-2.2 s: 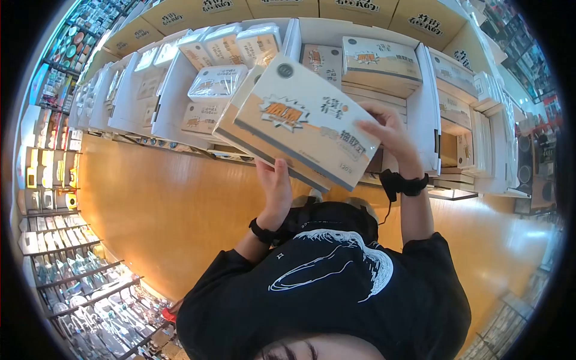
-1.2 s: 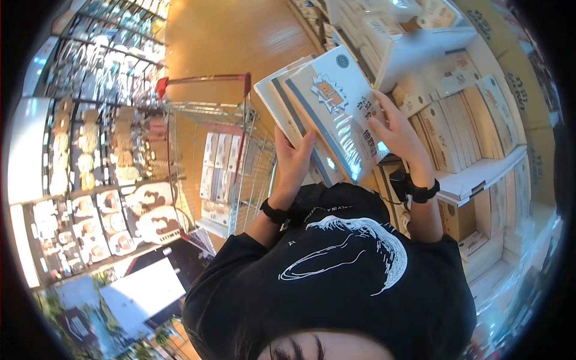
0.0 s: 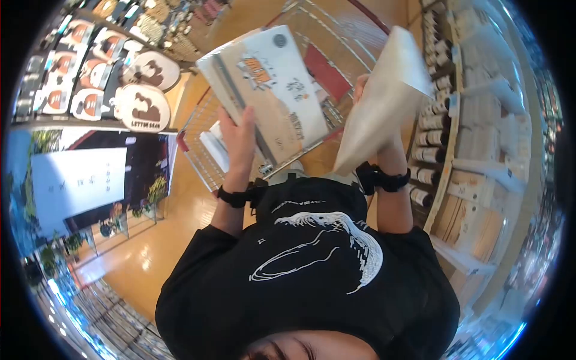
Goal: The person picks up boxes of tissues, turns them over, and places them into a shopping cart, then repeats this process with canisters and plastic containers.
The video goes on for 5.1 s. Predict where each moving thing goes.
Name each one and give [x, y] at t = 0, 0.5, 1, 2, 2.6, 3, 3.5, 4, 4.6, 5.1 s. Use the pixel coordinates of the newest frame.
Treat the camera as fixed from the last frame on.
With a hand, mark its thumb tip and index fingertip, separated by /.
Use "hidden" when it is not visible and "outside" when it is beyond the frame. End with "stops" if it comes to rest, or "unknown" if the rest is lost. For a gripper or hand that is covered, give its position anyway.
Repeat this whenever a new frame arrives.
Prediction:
white and tan flat tissue box: [232, 97] [254, 91] [245, 84] [247, 102] [250, 104] [270, 113] [259, 151] [205, 153] [185, 152] [214, 158]
pair of white and tan flat tissue boxes: [383, 99] [309, 99] [341, 98] [361, 117] [360, 116] [311, 103] [307, 101] [246, 112] [201, 142] [224, 160]
left hand: [247, 108]/[236, 99] [285, 111]/[262, 98] [262, 106]/[257, 100] [225, 108]/[229, 104] [226, 111]/[232, 106] [267, 122]/[264, 116] [242, 169]/[243, 159] [198, 173]/[191, 159] [179, 163]/[175, 146] [217, 173]/[221, 162]
right hand: [384, 83]/[361, 77] [334, 81]/[323, 86] [345, 87]/[331, 85] [349, 72]/[339, 75] [348, 79]/[329, 80] [328, 88]/[315, 92] [319, 81]/[304, 94] [259, 92]/[254, 98] [216, 137]/[195, 141] [234, 157]/[219, 162]

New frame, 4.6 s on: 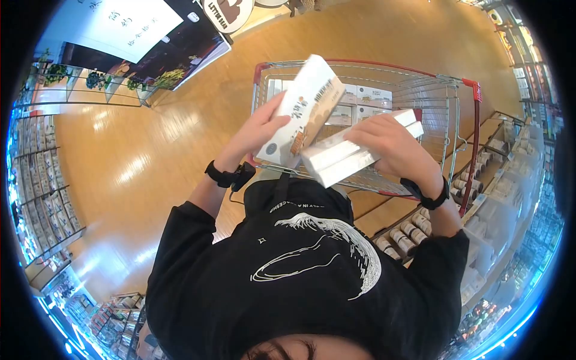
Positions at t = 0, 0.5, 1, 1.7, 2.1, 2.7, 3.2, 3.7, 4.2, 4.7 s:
white and tan flat tissue box: [301, 112] [321, 145] [309, 135] [304, 139] [298, 148] [294, 150] [293, 156] stops
pair of white and tan flat tissue boxes: [362, 148] [335, 160] [324, 147] [298, 149] [296, 157] [293, 161] stops
white and tan flat tissue box: [277, 107] [277, 107] [277, 107] [277, 107] [277, 107] [279, 96] [306, 136] [296, 148] stops
left hand: [286, 118]/[292, 93] [311, 161]/[315, 149] [303, 158]/[307, 130] [284, 153]/[295, 133] [285, 153]/[289, 143] [281, 114]/[280, 93] [300, 138]/[302, 131] [288, 140]/[289, 140] [284, 105]/[285, 113] [289, 103]/[289, 111]
right hand: [369, 153]/[353, 137] [341, 165]/[326, 156] [321, 152]/[308, 135] [305, 154]/[297, 140] [308, 148]/[312, 145] [307, 154]/[312, 146] [309, 154]/[309, 150] [313, 154]/[312, 153] [312, 140]/[316, 144] [309, 141]/[314, 147]

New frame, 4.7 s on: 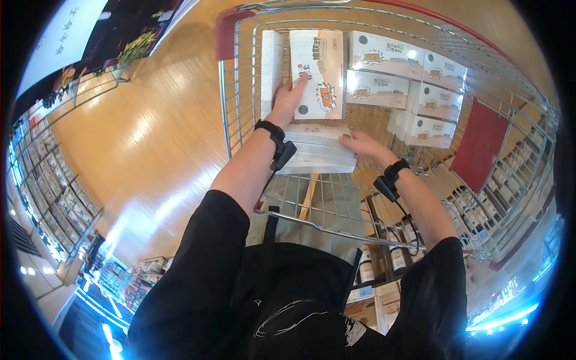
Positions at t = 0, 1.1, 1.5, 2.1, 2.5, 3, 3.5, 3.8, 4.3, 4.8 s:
white and tan flat tissue box: [317, 134] [316, 131] [303, 128] [308, 96] [281, 76] [281, 71] [280, 73] [279, 79] [283, 74] [284, 76]
left hand: [305, 74]/[304, 83] [307, 70]/[291, 54] [351, 117]/[336, 92] [292, 139]/[285, 117] [281, 136]/[266, 108] [289, 133]/[267, 103] [292, 136]/[270, 110] [297, 137]/[277, 109] [298, 142]/[278, 114] [287, 174]/[273, 157]
right hand: [339, 139]/[345, 139] [332, 140]/[328, 120] [338, 145]/[336, 134] [315, 122]/[325, 97] [270, 112]/[290, 86] [272, 97]/[291, 79] [280, 94]/[295, 83] [283, 53]/[292, 48] [283, 50]/[291, 39] [321, 69]/[324, 73]

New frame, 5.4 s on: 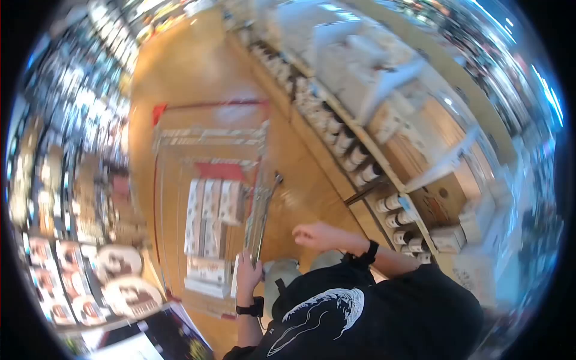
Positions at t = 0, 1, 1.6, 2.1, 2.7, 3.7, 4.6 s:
pair of white and tan flat tissue boxes: hidden [448, 115] [448, 115] [450, 113] [451, 112] [404, 89] [386, 109]
left hand: [259, 261]/[247, 249] [402, 116]/[397, 113] [395, 125]/[384, 122] [395, 123]/[390, 123] [393, 125]/[391, 126] [393, 82]/[400, 89] [371, 116]/[364, 106]
right hand: [297, 241]/[296, 235] [417, 121]/[415, 119] [450, 114]/[442, 119] [453, 111]/[447, 115] [457, 105]/[454, 107] [424, 106]/[432, 91] [437, 110]/[431, 106]

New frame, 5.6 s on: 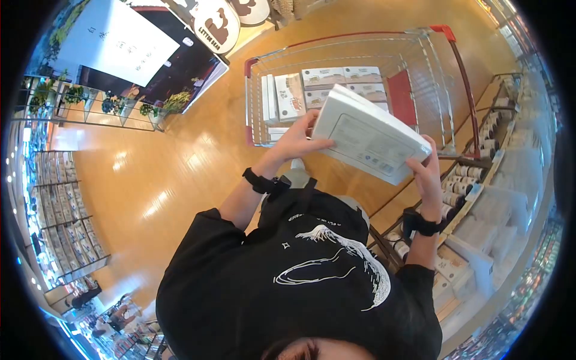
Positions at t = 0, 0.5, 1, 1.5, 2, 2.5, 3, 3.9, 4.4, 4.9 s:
pair of white and tan flat tissue boxes: [371, 135] [303, 93] [316, 89] [299, 125] [296, 132] [292, 137] [294, 140] [297, 134] stops
left hand: [332, 145]/[328, 116] [271, 108]/[271, 92] [286, 136]/[288, 122] [292, 144]/[287, 134] [296, 142]/[292, 136] [293, 143]/[291, 139] [294, 147]/[294, 140] [289, 147]/[287, 148] [283, 154]/[282, 149] [308, 151]/[317, 144]
right hand: [411, 159]/[420, 136] [327, 87]/[327, 69] [319, 86]/[320, 79] [304, 125]/[298, 114] [294, 128]/[290, 121] [302, 126]/[305, 118] [307, 132]/[316, 128] [331, 121]/[336, 111] [350, 160]/[358, 148] [344, 160]/[353, 143]

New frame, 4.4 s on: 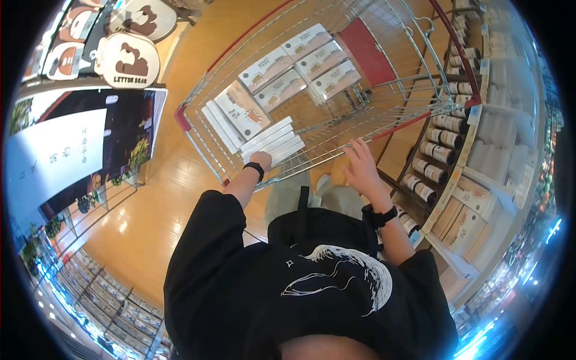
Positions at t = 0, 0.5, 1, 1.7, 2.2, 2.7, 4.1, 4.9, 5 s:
left hand: [268, 169]/[264, 164] [291, 153]/[297, 141] [305, 145]/[304, 145] [308, 144]/[304, 138] [310, 147]/[303, 140] [275, 163]/[274, 155] [297, 148]/[304, 131] [352, 149]/[354, 133] [382, 167]/[387, 151]
right hand: [344, 166]/[347, 148] [336, 165]/[339, 142] [341, 160]/[343, 138] [344, 159]/[344, 136] [343, 159]/[346, 134] [342, 160]/[345, 135] [344, 160]/[345, 135] [402, 228]/[408, 218] [414, 245]/[419, 236]

